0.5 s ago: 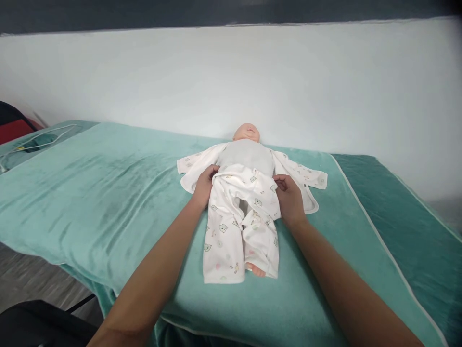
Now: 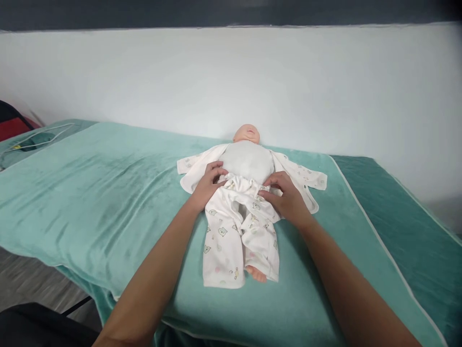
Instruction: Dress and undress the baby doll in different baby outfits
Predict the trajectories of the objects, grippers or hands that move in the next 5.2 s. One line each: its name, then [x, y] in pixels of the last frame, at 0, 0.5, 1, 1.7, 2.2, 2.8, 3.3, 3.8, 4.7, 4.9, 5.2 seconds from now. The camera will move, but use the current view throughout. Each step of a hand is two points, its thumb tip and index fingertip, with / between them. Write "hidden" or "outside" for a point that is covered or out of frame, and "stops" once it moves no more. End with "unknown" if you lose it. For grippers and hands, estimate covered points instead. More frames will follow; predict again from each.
left hand: [229, 181]/[228, 179] [229, 185]/[227, 182] [229, 167]/[223, 171] [219, 161]/[216, 163] [227, 162]/[226, 166] [230, 162]/[234, 160] [223, 160]/[225, 153] [239, 161]/[238, 158] [228, 150]/[224, 153] [226, 153]/[227, 154] [203, 191]/[211, 184]
right hand: [261, 192]/[265, 188] [263, 195]/[270, 195] [263, 175]/[268, 179] [272, 162]/[275, 166] [269, 182]/[267, 175] [266, 176]/[260, 167] [265, 179]/[260, 176] [262, 169]/[261, 165] [260, 157]/[260, 157] [262, 160]/[257, 156] [266, 180]/[263, 168]

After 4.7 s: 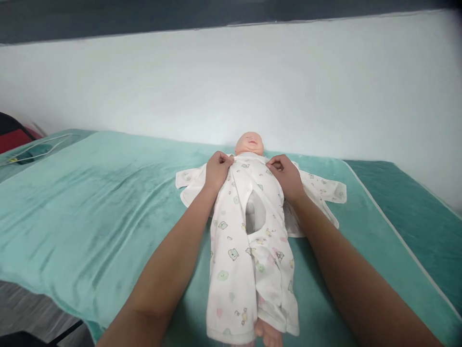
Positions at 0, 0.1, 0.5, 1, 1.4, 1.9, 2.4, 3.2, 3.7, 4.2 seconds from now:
left hand: [232, 159]/[229, 162] [231, 163]/[232, 163] [206, 208]/[215, 200] outside outside unknown
right hand: [269, 166]/[269, 166] [272, 170]/[266, 166] [277, 192]/[272, 179] [279, 202]/[274, 186] [283, 210]/[278, 194] [281, 209]/[277, 194] [283, 208]/[280, 193] [276, 186]/[272, 190] [273, 192]/[268, 187] [269, 195]/[266, 186]

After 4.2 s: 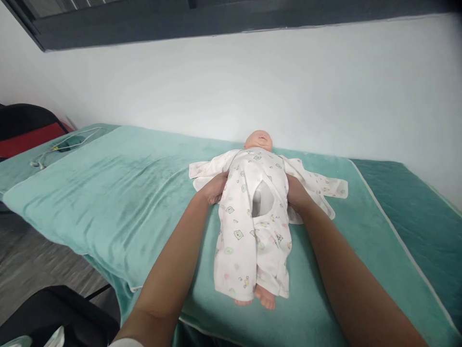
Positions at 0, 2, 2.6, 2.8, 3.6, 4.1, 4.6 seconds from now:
white patterned baby pants: [255, 218] [259, 221] [258, 212] [257, 214] [250, 219] stops
left hand: [242, 180]/[245, 178] [238, 175]/[239, 173] [233, 169]/[239, 170] [229, 183]/[233, 179] [211, 229]/[209, 242] [212, 228]/[208, 243] [213, 227]/[207, 246]
right hand: [271, 185]/[269, 177] [275, 175]/[272, 174] [277, 178]/[274, 169] [281, 185]/[279, 174] [282, 305]/[283, 284] [288, 328]/[280, 320] [258, 298]/[248, 290]

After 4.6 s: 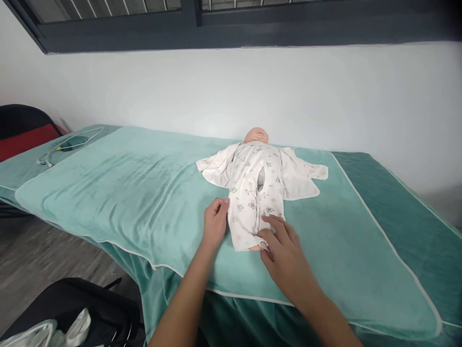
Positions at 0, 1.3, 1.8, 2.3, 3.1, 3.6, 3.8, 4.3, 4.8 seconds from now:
left hand: [227, 199]/[223, 215] [226, 198]/[227, 208] [231, 193]/[231, 203] [232, 192]/[236, 185] [239, 182]/[241, 178] [234, 186]/[236, 190] [232, 194]/[236, 200] [212, 176]/[205, 172] [217, 175]/[214, 175]

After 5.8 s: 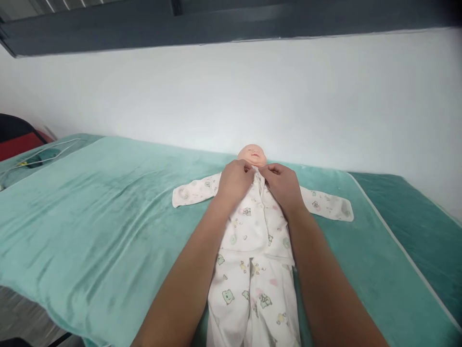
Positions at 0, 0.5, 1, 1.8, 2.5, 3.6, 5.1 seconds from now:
left hand: [252, 171]/[254, 175] [252, 167]/[252, 170] [253, 167]/[253, 169] [247, 181]/[252, 179] [255, 188]/[254, 193] [255, 196]/[252, 202] [263, 213]/[253, 211]
right hand: [262, 170]/[261, 176] [257, 171]/[256, 171] [255, 173]/[251, 174] [261, 199]/[261, 190] [259, 188]/[260, 191] [263, 214]/[271, 220] [255, 204]/[262, 214]

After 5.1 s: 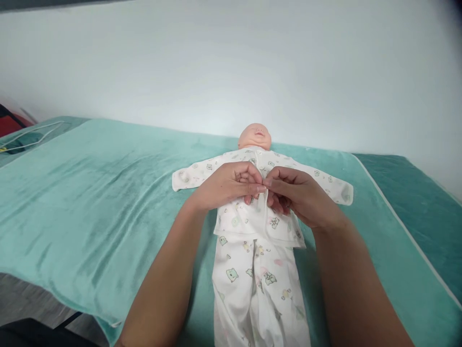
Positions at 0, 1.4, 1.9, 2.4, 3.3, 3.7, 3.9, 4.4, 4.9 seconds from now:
white patterned baby pants: [258, 291] [258, 291] [258, 291] [258, 291] [257, 315] [254, 303] [257, 298] [260, 339] [260, 339]
left hand: [273, 189]/[260, 189] [204, 183]/[208, 177] [173, 187]/[176, 170] [172, 186]/[171, 170] [173, 192]/[166, 180] [173, 192]/[170, 183] [173, 192]/[170, 185] stops
right hand: [263, 181]/[269, 193] [289, 177]/[287, 164] [329, 205]/[335, 189] [309, 260]/[300, 229] outside outside outside outside [244, 245]/[228, 246]

